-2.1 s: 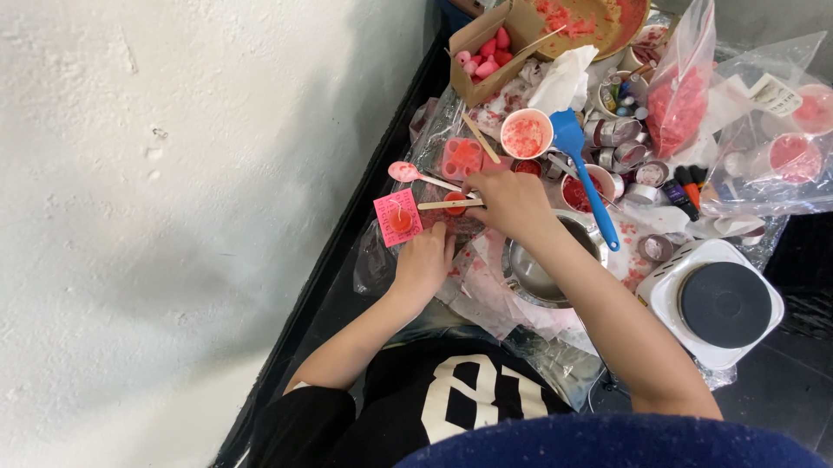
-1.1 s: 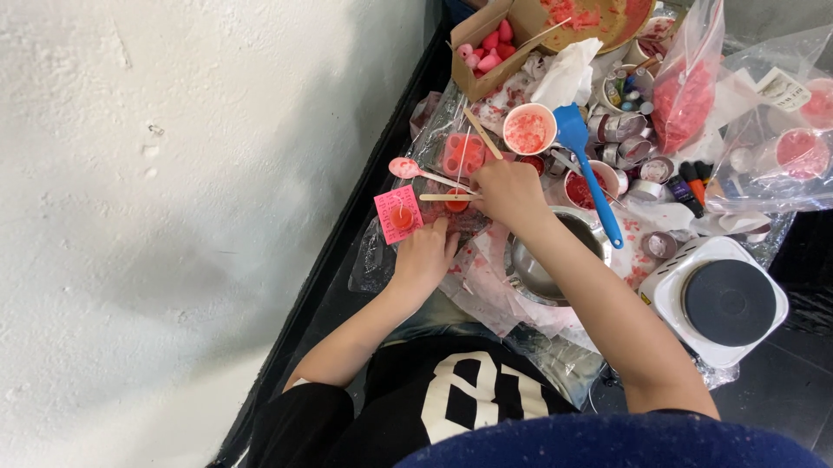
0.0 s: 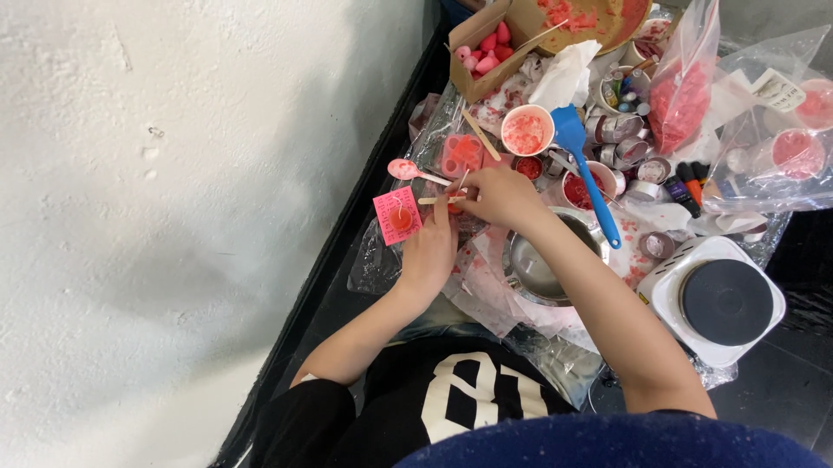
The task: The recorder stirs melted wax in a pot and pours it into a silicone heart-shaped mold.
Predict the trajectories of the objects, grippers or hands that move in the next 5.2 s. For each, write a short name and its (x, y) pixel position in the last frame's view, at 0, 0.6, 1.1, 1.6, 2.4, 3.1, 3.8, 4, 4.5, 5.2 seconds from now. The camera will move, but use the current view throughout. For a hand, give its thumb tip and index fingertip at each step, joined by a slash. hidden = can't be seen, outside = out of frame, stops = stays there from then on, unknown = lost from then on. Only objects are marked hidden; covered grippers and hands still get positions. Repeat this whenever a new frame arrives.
wooden craft stick: (448, 199) (469, 198) (469, 200) (468, 198) (453, 187) (459, 163) (482, 139) stops
left hand: (454, 223)/(444, 203) (466, 182)/(457, 170) (462, 185)/(455, 178) (461, 184)/(455, 176) (454, 214)/(443, 202) (460, 188)/(451, 182) (468, 195)/(456, 188) (466, 202)/(453, 188) (472, 215)/(454, 193) (460, 239)/(445, 219)
right hand: (457, 206)/(452, 194) (471, 206)/(474, 197) (483, 195)/(482, 189) (477, 198)/(483, 193) (477, 194)/(486, 185) (484, 177)/(494, 167) (487, 154)/(503, 149) (481, 160)/(493, 148) (460, 193)/(457, 179) (464, 198)/(464, 187)

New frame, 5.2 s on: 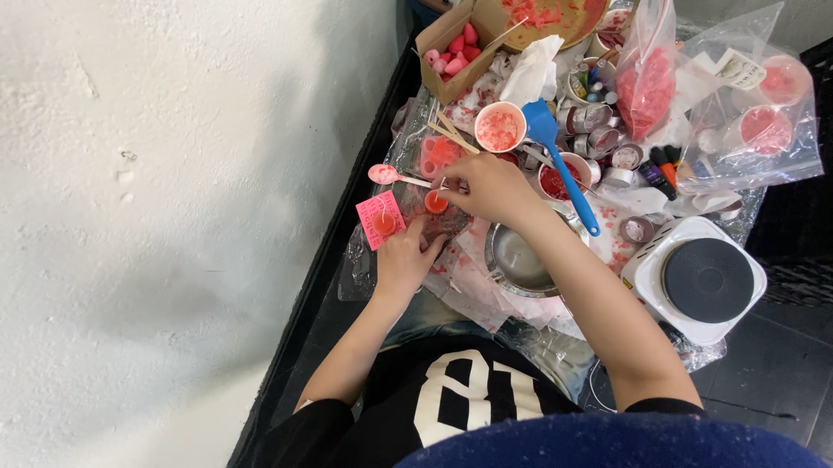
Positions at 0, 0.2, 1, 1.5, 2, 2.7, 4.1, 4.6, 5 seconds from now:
white candle wick: (440, 190) (440, 189) (437, 190) (441, 186) (440, 187) (434, 180) (435, 172) (431, 163) (434, 162)
left hand: (443, 239)/(428, 220) (444, 239)/(427, 219) (441, 232)/(425, 210) (442, 210)/(427, 181) (439, 206)/(434, 184) (433, 204)/(431, 182) (432, 202)/(430, 181) (440, 198)/(434, 179) (441, 197)/(439, 184)
right hand: (443, 198)/(441, 187) (444, 199)/(437, 188) (442, 201)/(437, 187) (453, 200)/(439, 183) (456, 203)/(439, 180) (557, 279)/(561, 252) (497, 266)/(508, 261) (492, 270)/(500, 256) (494, 270)/(505, 253)

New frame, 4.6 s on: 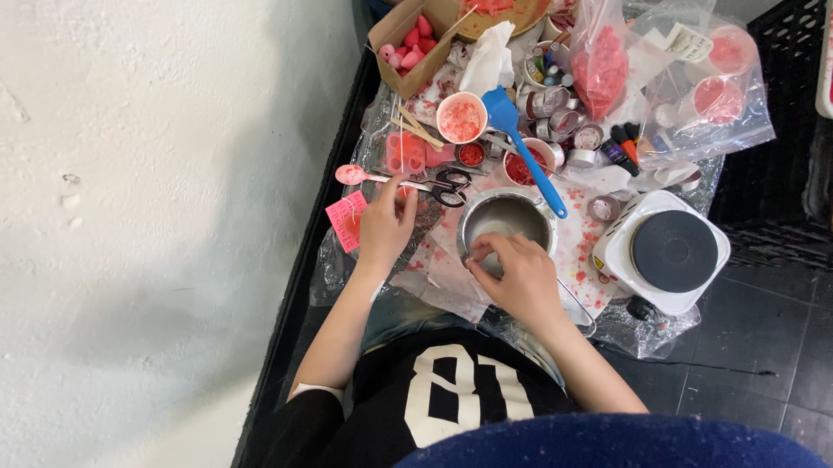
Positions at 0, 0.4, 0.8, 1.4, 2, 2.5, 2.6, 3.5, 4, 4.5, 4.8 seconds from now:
left hand: (414, 194)/(406, 176) (415, 193)/(412, 180) (414, 176)/(419, 159) (422, 198)/(424, 181) (439, 216)/(438, 201) (458, 229)/(460, 214) (458, 229)/(461, 214) (462, 232)/(458, 226) (463, 233)/(458, 228) (461, 236)/(457, 232) (457, 239)/(452, 237)
right hand: (472, 263)/(478, 248) (474, 262)/(483, 244) (489, 255)/(494, 239) (477, 258)/(482, 240) (524, 236)/(526, 220) (531, 245)/(527, 233) (525, 248)/(524, 237) (520, 252)/(515, 242) (532, 250)/(535, 239) (533, 271)/(552, 238) (520, 299)/(564, 234)

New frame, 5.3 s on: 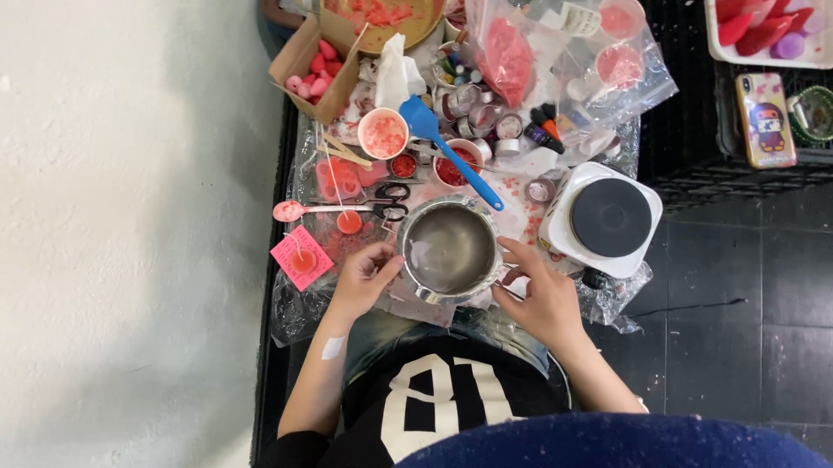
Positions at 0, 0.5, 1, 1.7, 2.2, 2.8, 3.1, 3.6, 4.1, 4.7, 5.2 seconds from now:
steel melting pot with wire handle: (450, 248) (479, 237) (623, 216) (632, 223) stops
white candle wick: (336, 185) (336, 185) (336, 185) (336, 185) (336, 185) (336, 185) (336, 185) (342, 193) (341, 206) stops
left hand: (400, 261)/(401, 262) (446, 291)/(442, 263) (450, 282)/(450, 256) (395, 261)/(393, 250) (383, 270)/(377, 261) (373, 279)/(371, 272) (377, 279)/(373, 274) (380, 276)/(376, 271) (382, 272)/(379, 265) (374, 254)/(365, 250) (356, 223)/(340, 208)
right hand: (496, 287)/(505, 240) (527, 278)/(547, 232) (655, 262)/(692, 230) (601, 216)/(605, 216) (351, 193)/(348, 174) (331, 151)/(344, 148) (325, 157)/(337, 154) (339, 186)/(349, 179) (342, 207)/(348, 193) (343, 211)/(347, 197) (354, 211)/(348, 197)

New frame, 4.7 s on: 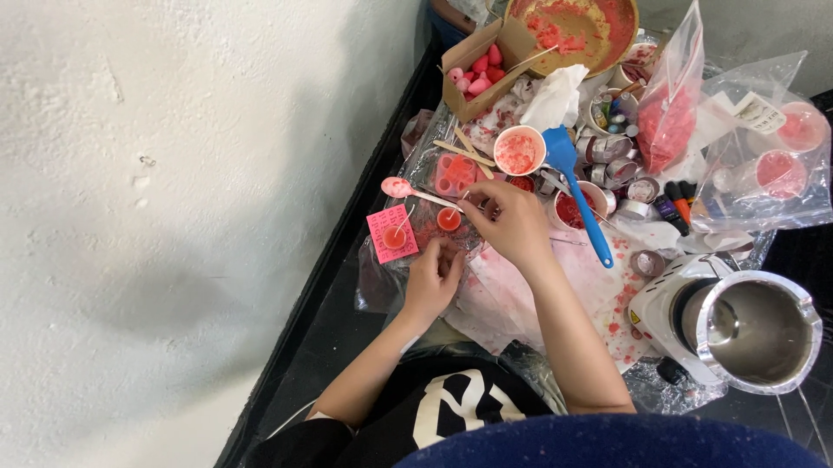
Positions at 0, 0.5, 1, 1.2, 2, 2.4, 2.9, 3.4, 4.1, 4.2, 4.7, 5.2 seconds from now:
thin metal needle with wax-coated tip: (562, 241) (562, 241) (567, 243) (572, 239) (474, 248) (467, 243) (471, 240) (477, 236) (491, 231) (492, 231) (492, 233) (475, 220)
left hand: (463, 256)/(455, 250) (462, 222)/(454, 202) (454, 214)/(453, 208) (450, 212)/(451, 206) (449, 212)/(451, 210) (448, 212)/(449, 209) (450, 210)/(451, 207) (451, 211)/(452, 207) (464, 222)/(463, 212) (463, 223)/(463, 212) (461, 220)/(461, 215) (456, 217)/(457, 212)
right hand: (461, 207)/(469, 196) (474, 212)/(473, 197) (528, 251)/(539, 235) (519, 258)/(541, 262) (471, 257)/(480, 253) (462, 252)/(470, 247) (467, 250)/(475, 246) (475, 249)/(483, 246) (500, 245)/(507, 240) (501, 246)/(507, 241) (504, 247)/(509, 243) (468, 227)/(463, 221)

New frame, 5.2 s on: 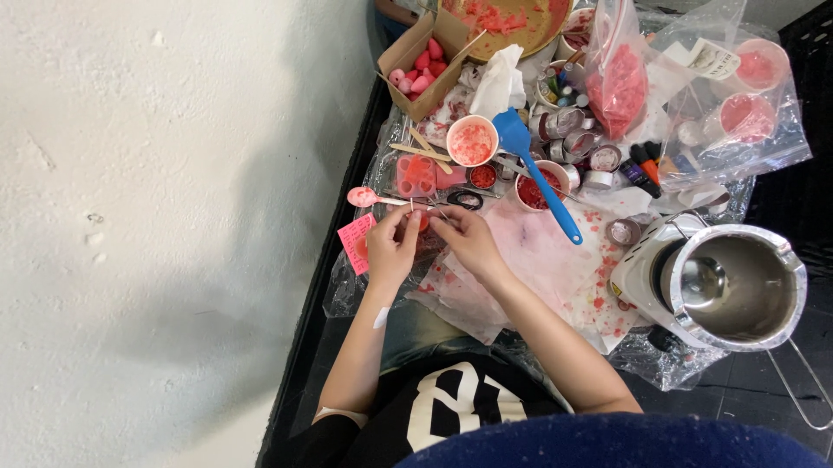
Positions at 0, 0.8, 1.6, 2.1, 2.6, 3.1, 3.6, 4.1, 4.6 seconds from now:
thin metal needle with wax-coated tip: (437, 213) hidden hidden hidden hidden hidden (450, 235) (438, 199) (445, 206)
right hand: (436, 221)/(432, 215) (455, 190)/(460, 191) (475, 187)/(485, 180) (434, 261)/(441, 260) (427, 253)/(436, 252) (428, 253)/(437, 251) (460, 250)/(464, 245) (426, 214)/(420, 213) (433, 208)/(431, 209)

